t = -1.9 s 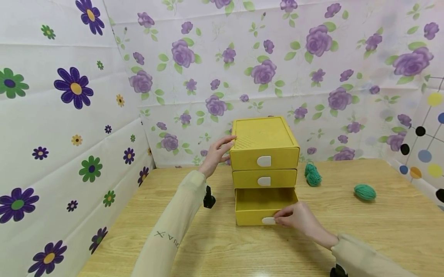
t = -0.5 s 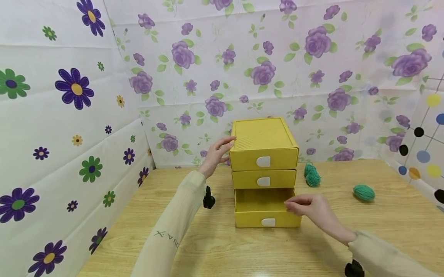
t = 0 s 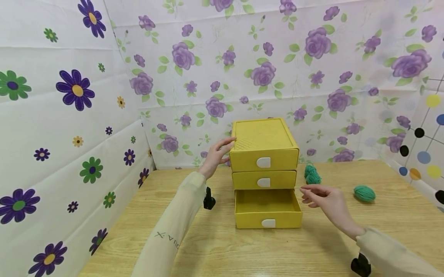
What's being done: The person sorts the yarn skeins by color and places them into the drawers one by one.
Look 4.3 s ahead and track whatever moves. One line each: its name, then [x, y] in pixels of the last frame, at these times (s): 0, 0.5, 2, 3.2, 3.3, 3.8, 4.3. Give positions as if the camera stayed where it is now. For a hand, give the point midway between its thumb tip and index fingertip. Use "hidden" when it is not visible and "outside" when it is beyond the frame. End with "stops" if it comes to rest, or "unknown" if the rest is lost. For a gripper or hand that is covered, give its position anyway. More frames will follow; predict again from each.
right hand: [298, 187] [308, 175] [311, 172] [315, 175] [315, 175] [319, 173] [323, 172]

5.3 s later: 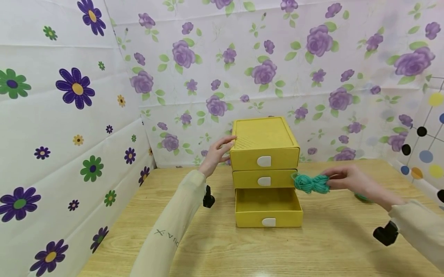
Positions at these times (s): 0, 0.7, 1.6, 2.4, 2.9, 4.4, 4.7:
twisted green yarn skein: [312, 183] [278, 188] [255, 192] [257, 210] stops
right hand: [317, 178] [284, 183] [261, 187] [261, 189] [278, 186] [351, 177] [356, 179]

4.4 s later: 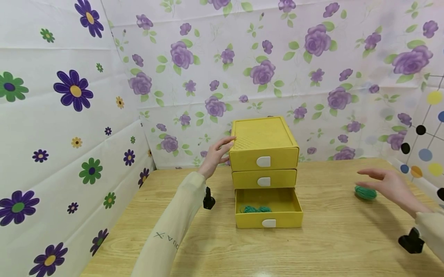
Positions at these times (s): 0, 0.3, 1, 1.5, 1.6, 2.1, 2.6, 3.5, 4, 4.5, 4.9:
oval green yarn skein: [366, 192] [366, 192] [365, 192] [365, 191] [362, 191] [349, 188] [326, 188] [301, 191] [287, 195] [283, 197] [281, 203]
right hand: [351, 176] [355, 178] [354, 185] [353, 185] [352, 185] [340, 182] [320, 183] [296, 188] [283, 193] [279, 194] [280, 193]

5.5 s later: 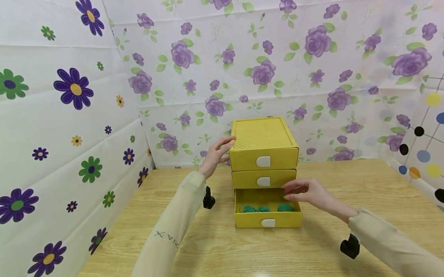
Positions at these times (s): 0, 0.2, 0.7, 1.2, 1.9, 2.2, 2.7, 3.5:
yellow drawer with white handle: [268, 213] [268, 213] [268, 213] [268, 213] [268, 213] [266, 210] [265, 204] [264, 196]
right hand: [280, 192] [279, 194] [275, 207] [272, 217] [269, 219] [268, 216] [266, 207] [264, 197]

